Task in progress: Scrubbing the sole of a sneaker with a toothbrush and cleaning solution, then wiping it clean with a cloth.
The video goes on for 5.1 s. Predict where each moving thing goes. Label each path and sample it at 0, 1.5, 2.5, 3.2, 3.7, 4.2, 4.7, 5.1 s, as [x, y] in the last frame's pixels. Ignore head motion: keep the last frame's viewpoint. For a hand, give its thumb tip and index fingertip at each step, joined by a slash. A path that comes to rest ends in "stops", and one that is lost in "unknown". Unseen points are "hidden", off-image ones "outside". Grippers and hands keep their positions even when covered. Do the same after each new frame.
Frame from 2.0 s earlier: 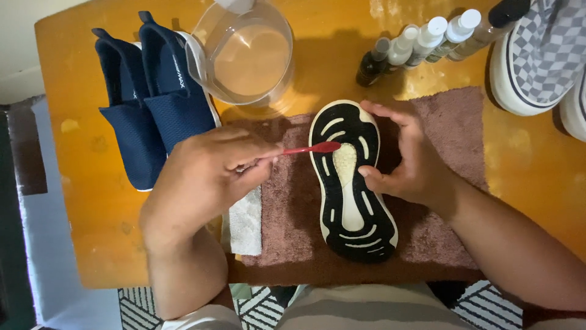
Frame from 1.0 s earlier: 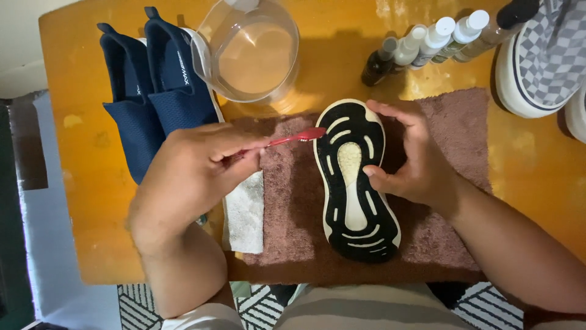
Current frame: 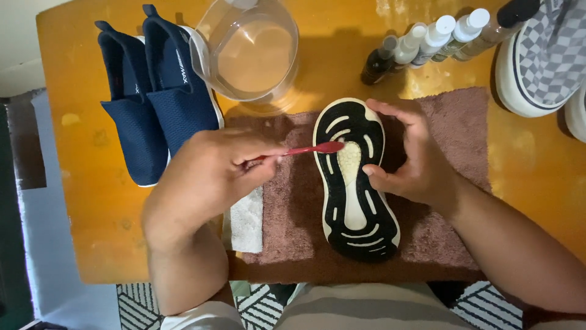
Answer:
red toothbrush: [298, 150] [326, 126] [342, 155] [330, 148] [323, 128] [322, 123] [325, 133] [322, 127]
left hand: [280, 166]/[288, 149] [311, 141]/[312, 130] [323, 174]/[329, 157] [313, 164]/[317, 151] [304, 144]/[309, 134] [304, 137]/[309, 130] [305, 145]/[311, 137] [304, 142]/[308, 131]
right hand: [368, 172]/[384, 109] [364, 173]/[375, 106] [365, 171]/[371, 107] [368, 173]/[378, 106] [366, 171]/[380, 109] [366, 174]/[379, 111] stops

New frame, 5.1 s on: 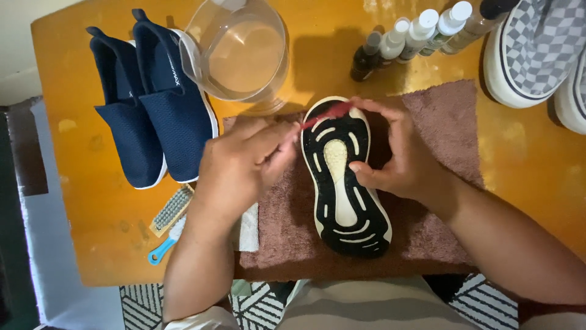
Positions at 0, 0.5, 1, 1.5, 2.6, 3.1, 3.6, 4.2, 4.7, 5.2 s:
red toothbrush: [309, 124] [291, 118] [293, 122] [291, 122] [284, 119] [282, 121] [280, 123] [278, 128] [259, 128] [267, 195]
left hand: [291, 139]/[294, 128] [279, 134]/[284, 121] [278, 138]/[282, 126] [277, 139]/[281, 126] [276, 132]/[282, 122] [270, 134]/[277, 125] [266, 136]/[272, 126] [264, 141]/[270, 131] [249, 149]/[250, 132] [271, 210]/[262, 197]

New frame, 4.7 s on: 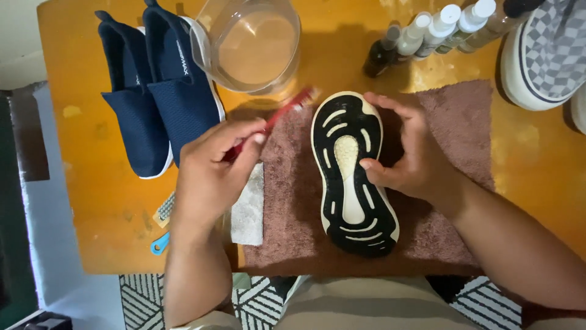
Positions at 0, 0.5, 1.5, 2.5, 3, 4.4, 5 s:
red toothbrush: [273, 120] [276, 188] [295, 224] stops
white wiping cloth: [247, 204] [247, 204] [247, 204] [231, 186] [347, 71] [330, 133] [381, 128]
left hand: [260, 142]/[262, 124] [278, 205]/[269, 191] unknown
right hand: [366, 167]/[377, 101] [364, 166]/[377, 105] [363, 163]/[377, 106] [363, 165]/[376, 108] [361, 164]/[374, 99] [358, 167]/[364, 99] [366, 164]/[358, 125]

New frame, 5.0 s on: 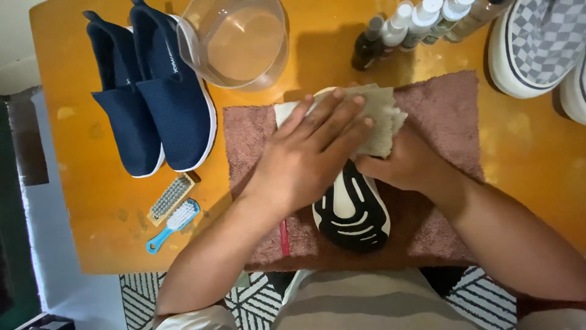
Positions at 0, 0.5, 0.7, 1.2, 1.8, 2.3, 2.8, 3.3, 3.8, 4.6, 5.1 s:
white wiping cloth: [366, 117] [278, 113] [286, 82] [313, 89] [322, 104] [319, 175] [335, 108] [283, 97] [332, 128] [219, 191] [218, 200]
left hand: [346, 144]/[367, 124] [255, 126]/[275, 100] [267, 107]/[276, 83] [292, 96]/[297, 85] [296, 133]/[308, 104] [293, 198]/[308, 176] [319, 149]/[340, 120] [261, 144]/[268, 106] [310, 154]/[331, 135] [220, 189]/[212, 162] [236, 200]/[199, 172]
right hand: [355, 156]/[346, 116] [352, 155]/[355, 88] [352, 154]/[359, 88] [352, 158]/[363, 103] [348, 158]/[359, 102] [351, 153]/[359, 103] [352, 150]/[360, 100] [351, 153]/[360, 102] [354, 154]/[357, 99] [350, 157]/[355, 112] [351, 158]/[357, 111]

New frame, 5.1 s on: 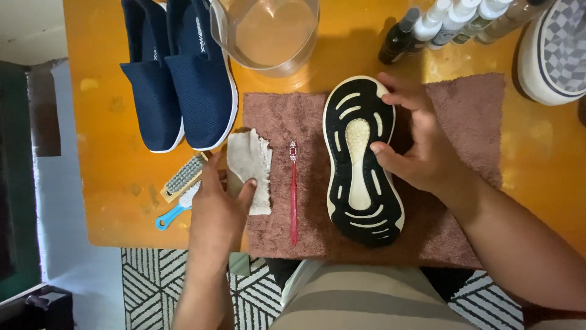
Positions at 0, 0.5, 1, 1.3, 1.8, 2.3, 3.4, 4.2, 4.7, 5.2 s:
red toothbrush: [294, 192] [294, 188] [249, 144] [230, 53] [230, 39] [236, 38] [337, 124] [335, 122] [337, 118] [343, 126]
white wiping cloth: [249, 170] [266, 174] stops
left hand: [253, 182]/[219, 152] [304, 205]/[286, 204] [243, 164]/[255, 167] [208, 72]/[208, 58] [222, 40]/[219, 48] [221, 50]/[220, 50] [317, 127]/[314, 119] [317, 125]/[309, 126] [322, 127]/[312, 126] [328, 131]/[321, 130]
right hand: [373, 147]/[386, 100] [374, 145]/[379, 113] [373, 156]/[380, 109] [375, 171]/[379, 108] [377, 173]/[381, 108] [375, 183]/[384, 109] [375, 181]/[402, 88] stops

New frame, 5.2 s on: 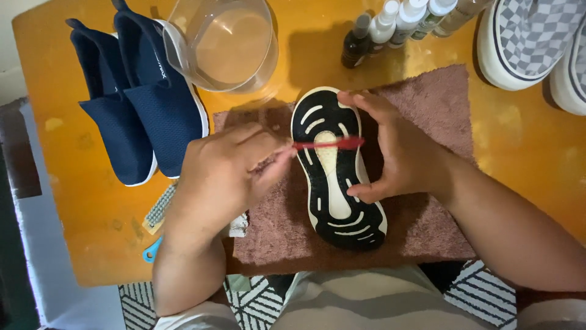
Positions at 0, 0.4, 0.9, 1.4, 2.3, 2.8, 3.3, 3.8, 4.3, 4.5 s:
red toothbrush: [307, 146] [311, 158] [309, 148] [305, 145] [297, 153] [295, 147] [291, 144] [298, 147] [306, 152] [306, 158]
left hand: [292, 153]/[283, 154] [294, 159]/[286, 158] [292, 154]/[284, 153] [291, 155]/[284, 151] [280, 156]/[277, 152] [277, 155]/[272, 154] [274, 153]/[274, 148] [281, 154]/[275, 151] [288, 154]/[280, 154] [287, 157]/[276, 162]

